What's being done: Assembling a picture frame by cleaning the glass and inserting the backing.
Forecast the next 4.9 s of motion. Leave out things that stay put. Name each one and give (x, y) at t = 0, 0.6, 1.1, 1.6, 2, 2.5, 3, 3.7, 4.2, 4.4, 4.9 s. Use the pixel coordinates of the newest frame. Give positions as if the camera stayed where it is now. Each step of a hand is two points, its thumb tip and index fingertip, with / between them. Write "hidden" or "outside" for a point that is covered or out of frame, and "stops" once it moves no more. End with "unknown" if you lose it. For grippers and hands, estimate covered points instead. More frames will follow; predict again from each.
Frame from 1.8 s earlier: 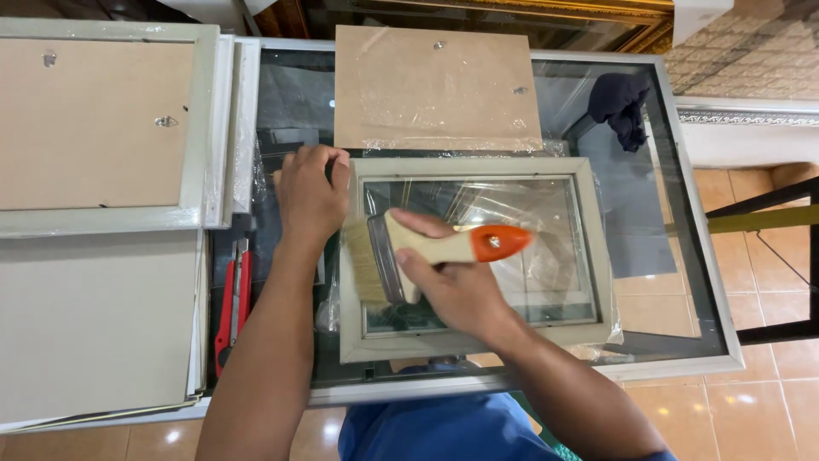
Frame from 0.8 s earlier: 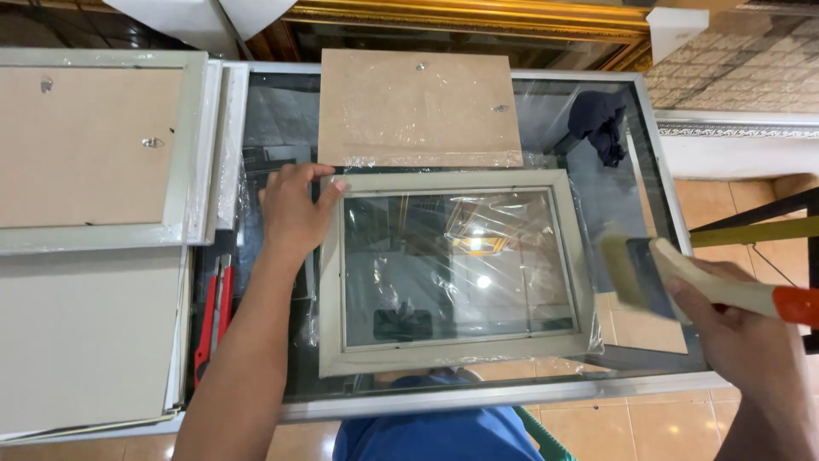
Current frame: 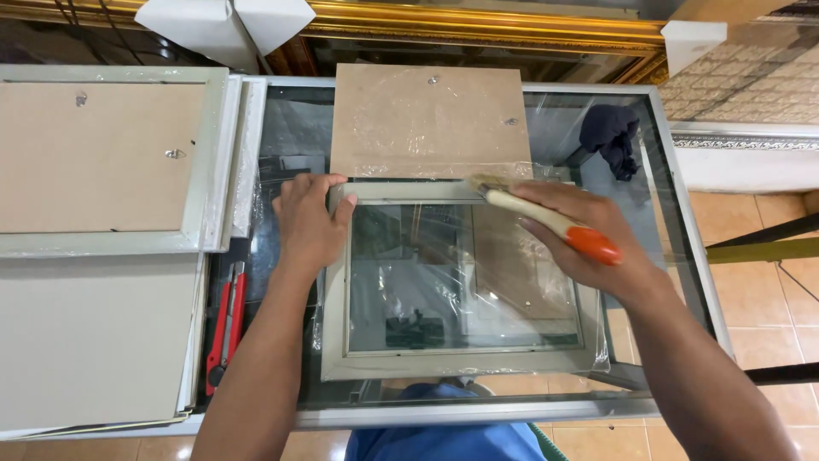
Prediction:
paintbrush with orange-tipped handle: (531, 213) (450, 249) (405, 268) (375, 294) (399, 264) (392, 227) (526, 180) (401, 194) (424, 239) (266, 246) (547, 289)
left hand: (352, 198)/(344, 183) (352, 200)/(342, 185) (343, 196)/(342, 181) (323, 193)/(321, 164) (348, 234)/(408, 211) (397, 227)/(391, 201) (539, 182)/(538, 165) (424, 204)/(419, 192) (439, 244)/(441, 229) (282, 257)/(289, 247) (563, 292)/(559, 284)
right hand: (524, 222)/(509, 194) (463, 265)/(434, 236) (407, 281)/(393, 256) (380, 307)/(346, 284) (393, 279)/(394, 234) (607, 165)/(568, 148) (619, 154)/(586, 134) (619, 153)/(577, 148) (595, 163)/(565, 159) stops

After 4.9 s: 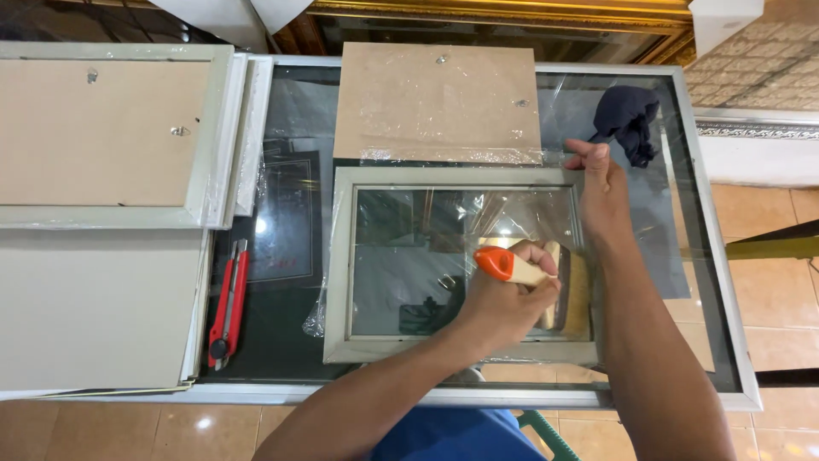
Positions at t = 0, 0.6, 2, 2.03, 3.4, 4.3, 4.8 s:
paintbrush with orange-tipped handle: (540, 282) (365, 301) (477, 147) (471, 123) (537, 166) (387, 207) (365, 340)
left hand: (556, 285)/(553, 277) (375, 321)/(387, 265) (471, 172)/(465, 168) (469, 161)/(468, 152) (554, 168)/(551, 147) (299, 167)/(342, 160) (333, 178)/(335, 172)
right hand: (602, 146)/(568, 147) (628, 142)/(574, 137) (610, 143)/(569, 140) (612, 144)/(570, 140) (635, 136)/(570, 127) (390, 241)/(388, 217) (368, 369)/(341, 323)

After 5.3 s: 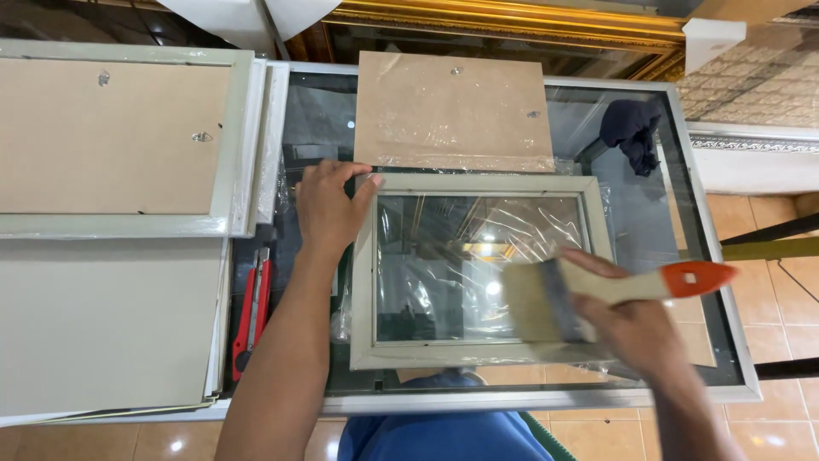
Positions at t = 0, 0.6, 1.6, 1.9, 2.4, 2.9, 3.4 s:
paintbrush with orange-tipped handle: (599, 292) (518, 264) (650, 193) (490, 338) (502, 319) (658, 238) (677, 237)
left hand: (375, 182)/(369, 175) (377, 182)/(370, 175) (366, 177)/(365, 172) (365, 179)/(363, 174) (364, 180)/(358, 163) (377, 190)/(364, 171) (385, 189)/(364, 175)
right hand: (573, 303)/(559, 253) (493, 275)/(485, 231) (633, 198)/(642, 164) (491, 359)/(455, 335) (502, 324)/(486, 284) (659, 218)/(675, 213) (562, 200)/(564, 172)

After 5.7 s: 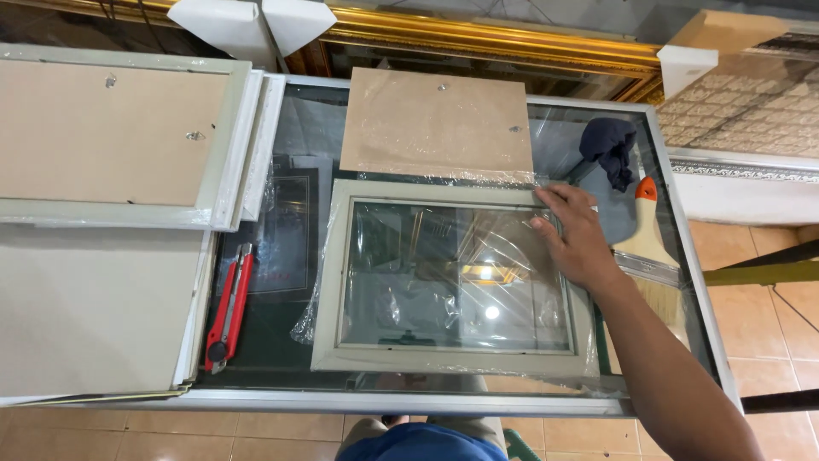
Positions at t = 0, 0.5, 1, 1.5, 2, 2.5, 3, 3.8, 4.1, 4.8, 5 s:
tulip-print insert sheet with gray back: (90, 311) (81, 316) (67, 323) (411, 193) (481, 241) (455, 267) (456, 273) (457, 276) stops
clear plastic film: (438, 134) (438, 134) (438, 134) (438, 134) (438, 134) (438, 134) (438, 134) (438, 134) (449, 133) (460, 135) (476, 155)
right hand: (531, 221)/(534, 191) (527, 222)/(530, 193) (527, 225)/(529, 190) (555, 209)/(539, 188) (612, 227)/(617, 230) (574, 277)/(586, 285) (556, 253)/(565, 211) (543, 226)/(553, 193) (546, 221)/(552, 197) (543, 224)/(553, 200) (552, 224)/(572, 192)

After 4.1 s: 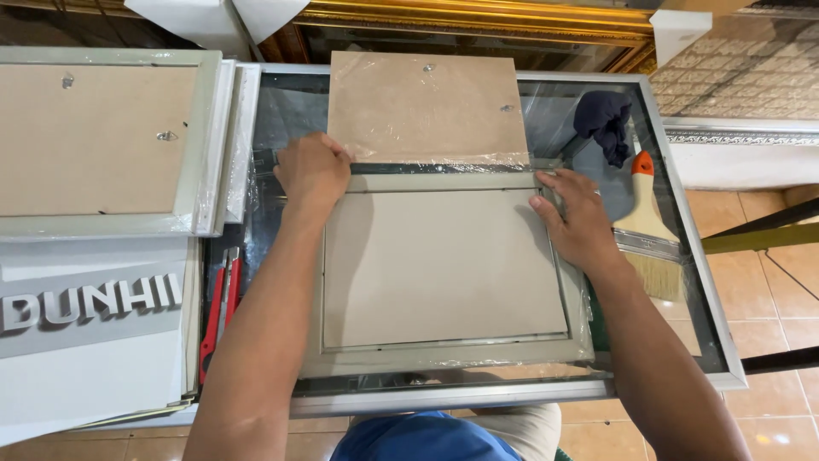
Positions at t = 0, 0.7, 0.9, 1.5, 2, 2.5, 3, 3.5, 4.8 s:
brown backing board with metal hangers: (426, 109) (426, 109) (426, 109) (426, 109) (426, 109) (426, 109) (429, 113) (437, 68) (432, 266)
clear plastic film: (429, 115) (435, 117) (451, 138) (396, 250) (442, 269) (439, 269) (439, 269) (439, 269) hidden
left hand: (344, 159)/(338, 159) (395, 136)/(353, 53) (387, 243)/(355, 154) (348, 331)/(361, 303) (374, 359)/(376, 328) (443, 372)/(437, 324) (444, 371)/(443, 330) (445, 370)/(438, 329) (438, 367)/(429, 333)
right hand: (531, 202)/(537, 177) (528, 206)/(538, 180) (538, 206)/(557, 172) (505, 226)/(479, 182) (553, 345)/(542, 343) (458, 140)/(451, 111) (427, 87)/(438, 59) (452, 32)/outside (517, 342)/(458, 287)

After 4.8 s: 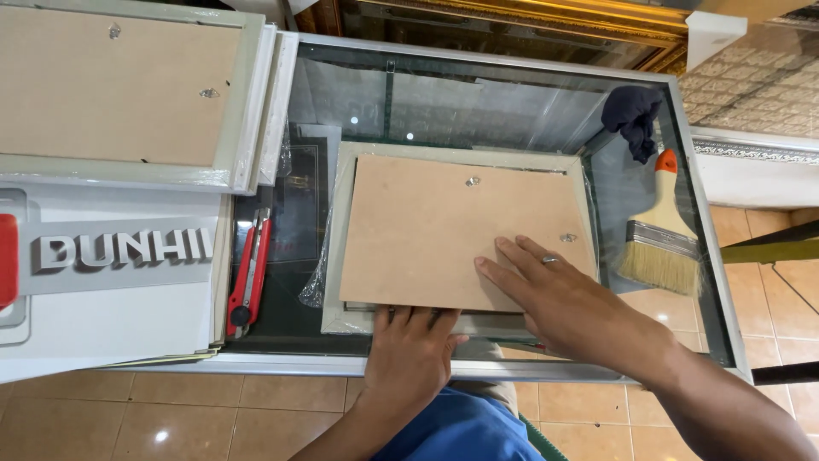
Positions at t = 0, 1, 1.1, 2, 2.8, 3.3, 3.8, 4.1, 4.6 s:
left hand: (461, 337)/(455, 303) (402, 310)/(352, 257) (407, 309)/(369, 261) (393, 169)/(395, 162) (407, 170)/(408, 163) (406, 163)/(405, 160) (368, 163)/(361, 162) (362, 233)/(342, 247) (374, 298)/(368, 300)
right hand: (540, 320)/(487, 261) (531, 305)/(555, 257) (528, 308)/(554, 259) (535, 187)/(534, 177) (539, 184)/(538, 175) (538, 181)/(540, 173) (589, 187)/(590, 185) (584, 247)/(593, 260) (549, 313)/(549, 308)

